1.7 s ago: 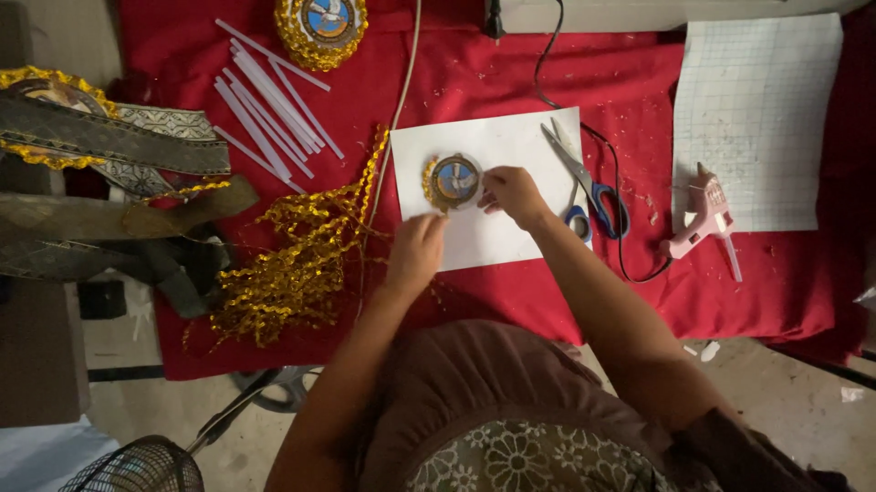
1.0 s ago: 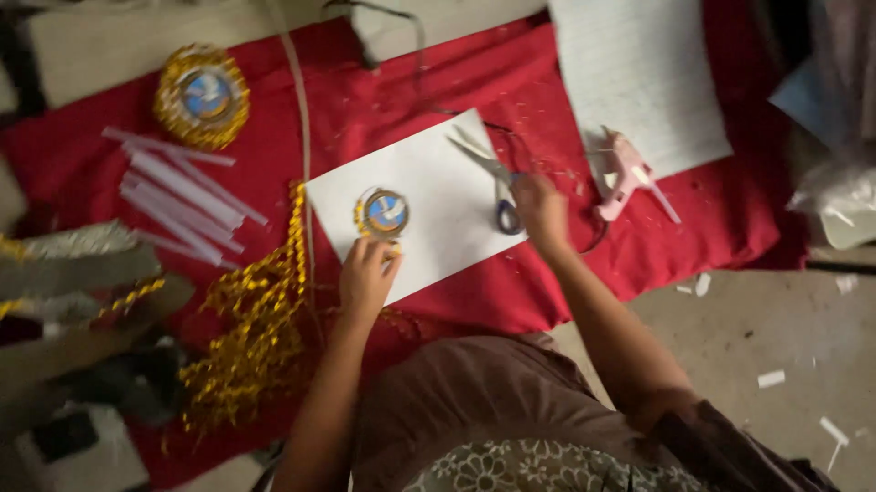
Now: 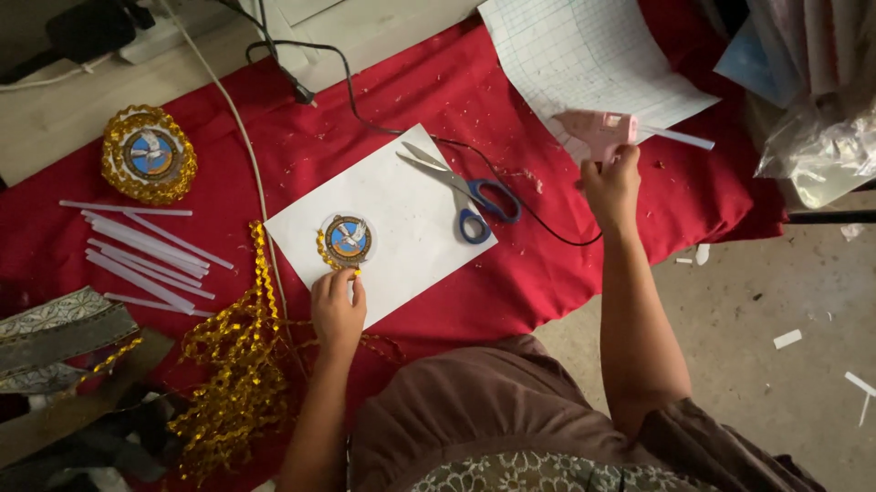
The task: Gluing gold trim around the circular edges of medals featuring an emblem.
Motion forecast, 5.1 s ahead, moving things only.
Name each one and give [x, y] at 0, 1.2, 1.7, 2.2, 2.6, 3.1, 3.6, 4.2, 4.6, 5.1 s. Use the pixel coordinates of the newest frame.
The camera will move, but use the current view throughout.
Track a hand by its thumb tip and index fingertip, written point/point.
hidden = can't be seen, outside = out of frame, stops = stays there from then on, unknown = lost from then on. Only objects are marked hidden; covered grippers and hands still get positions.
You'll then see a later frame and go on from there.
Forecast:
pink hot glue gun: [602, 131] [600, 143] [489, 202] [377, 255] [363, 255] [358, 256] [358, 257] [361, 254] [364, 253] [368, 249]
wavy gold trim strand: [355, 273] [348, 269] [344, 271] [337, 266] stops
left hand: [357, 279]/[350, 269] [354, 273]/[346, 269] [345, 270]/[335, 266] stops
right hand: [591, 158]/[616, 146] [609, 155]/[609, 152] [508, 223]/[500, 211] [399, 259]/[407, 250] [384, 258]/[399, 253] [379, 260]/[396, 254] [379, 259]/[396, 252] [382, 257]/[399, 251] [385, 255]/[402, 248] [390, 251]/[406, 246]

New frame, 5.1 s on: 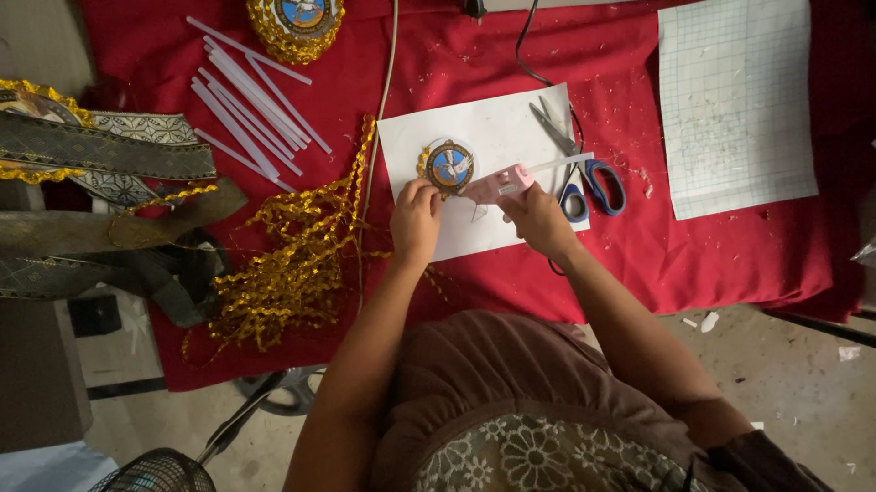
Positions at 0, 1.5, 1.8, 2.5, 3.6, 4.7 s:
pink hot glue gun: [500, 184] [512, 180] [498, 193] [711, 195] [712, 186] [712, 186]
wavy gold trim strand: [438, 194] [439, 193] [440, 192] [449, 198] [456, 210] [465, 204]
left hand: [437, 197]/[432, 191] [438, 197]/[434, 190] [438, 197]/[434, 190] [455, 207]/[453, 201] [476, 255]/[467, 243] [432, 219]/[431, 206]
right hand: [501, 199]/[513, 201] [511, 196]/[529, 196] [496, 210]/[521, 206] [715, 208]/[696, 201] [454, 216]/[469, 218] [469, 207]/[477, 215]

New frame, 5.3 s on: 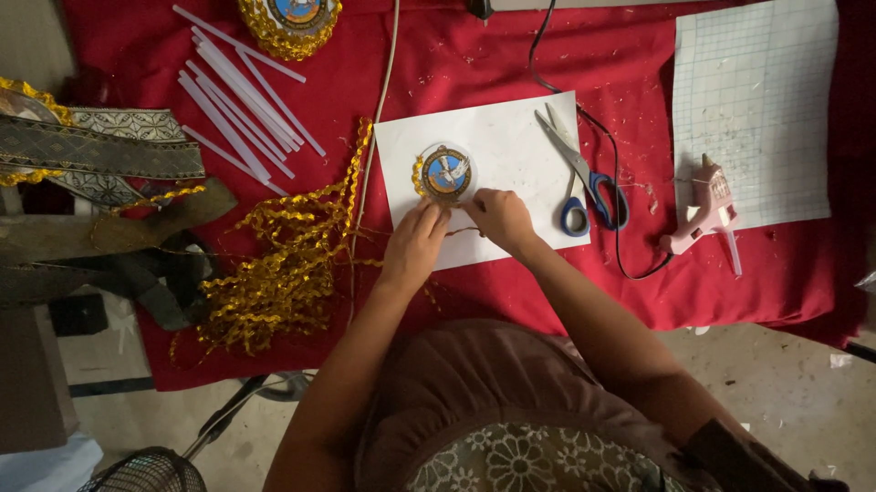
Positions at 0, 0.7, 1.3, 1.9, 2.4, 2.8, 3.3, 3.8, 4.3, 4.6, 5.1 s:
wavy gold trim strand: [457, 206] [457, 204] [459, 202] [462, 199] [460, 197] [460, 197] [461, 198] [473, 195] [466, 201] [467, 203] [469, 211]
right hand: [463, 203]/[474, 214] [463, 201]/[475, 210] [465, 194]/[478, 197] [472, 194]/[481, 191] [467, 188]/[479, 185] [466, 188]/[478, 184] [467, 190]/[477, 183] [477, 181]/[478, 179] [471, 232]/[468, 230] [471, 231]/[467, 227] [512, 204]/[516, 195]

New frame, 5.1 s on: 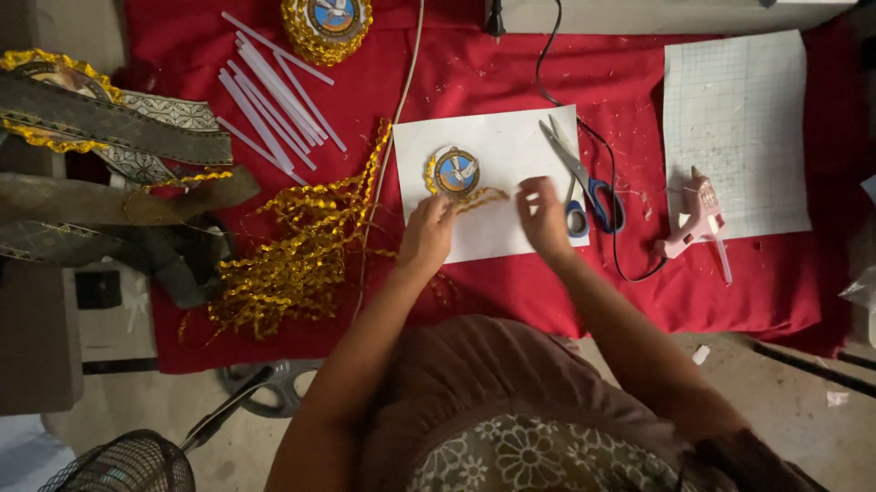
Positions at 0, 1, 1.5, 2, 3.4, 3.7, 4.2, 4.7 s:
pink hot glue gun: [701, 213] [701, 213] [701, 213] [701, 213] [675, 222] [685, 224] [700, 217] [697, 193]
wavy gold trim strand: [479, 200] [470, 220] [444, 211] [468, 206] [460, 214] [456, 217] stops
left hand: [453, 214]/[451, 205] [435, 239]/[451, 215] [421, 222]/[426, 215] [483, 228]/[459, 189] [463, 218]/[464, 206] stops
right hand: [520, 194]/[524, 185] [477, 161]/[478, 166] [486, 161]/[481, 164] [478, 172]/[480, 176] [681, 235]/[685, 257] [696, 233]/[684, 247] [709, 229]/[725, 232] [702, 201]/[700, 201]

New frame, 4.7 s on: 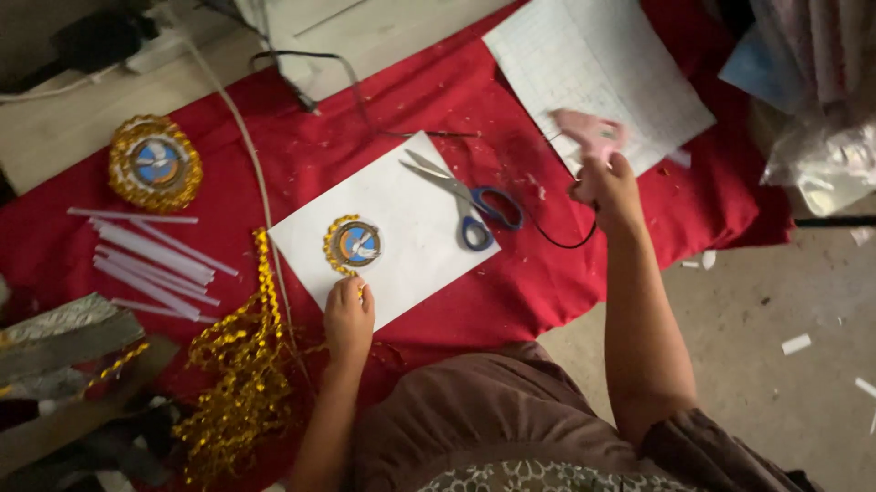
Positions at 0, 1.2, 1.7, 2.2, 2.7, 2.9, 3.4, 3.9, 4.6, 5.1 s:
pink hot glue gun: [593, 135] [376, 227] [373, 269] [364, 272] [365, 270] [363, 271] [370, 266] [375, 263] [380, 257] [385, 251]
wavy gold trim strand: [360, 290] [353, 280] stops
left hand: [365, 286]/[358, 280] [356, 279]/[349, 273] stops
right hand: [583, 158]/[585, 155] [404, 233]/[403, 232] [405, 265]/[412, 266] [393, 266]/[412, 272] [392, 266]/[411, 268] [391, 265]/[409, 269] [396, 262]/[415, 269] [402, 258]/[420, 269] [404, 253]/[423, 260] [409, 249]/[424, 253]

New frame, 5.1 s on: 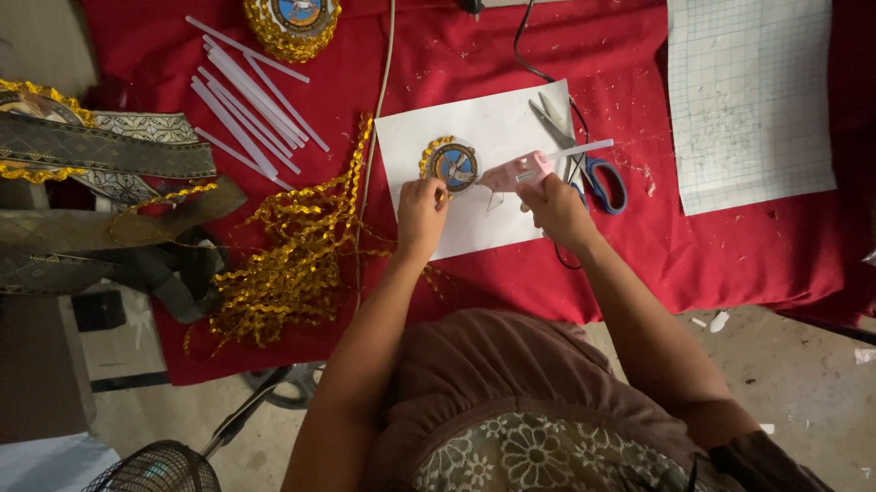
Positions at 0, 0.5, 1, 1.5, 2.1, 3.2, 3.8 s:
pink hot glue gun: [519, 174] [514, 172] [609, 150] [711, 183] [723, 171] stops
wavy gold trim strand: [442, 195] [443, 196] [445, 195] [447, 206] [459, 204] [478, 206] [482, 204]
left hand: [445, 196]/[439, 187] [445, 196]/[440, 186] [447, 195]/[443, 185] [453, 207]/[450, 196] [441, 198]/[442, 187] [450, 216]/[453, 202] [454, 218]/[457, 203]
right hand: [521, 187]/[529, 198] [517, 193]/[535, 187] [616, 170]/[610, 161] [711, 197]/[693, 207] [479, 208]/[487, 218] [506, 216]/[498, 206] [508, 201]/[508, 189]

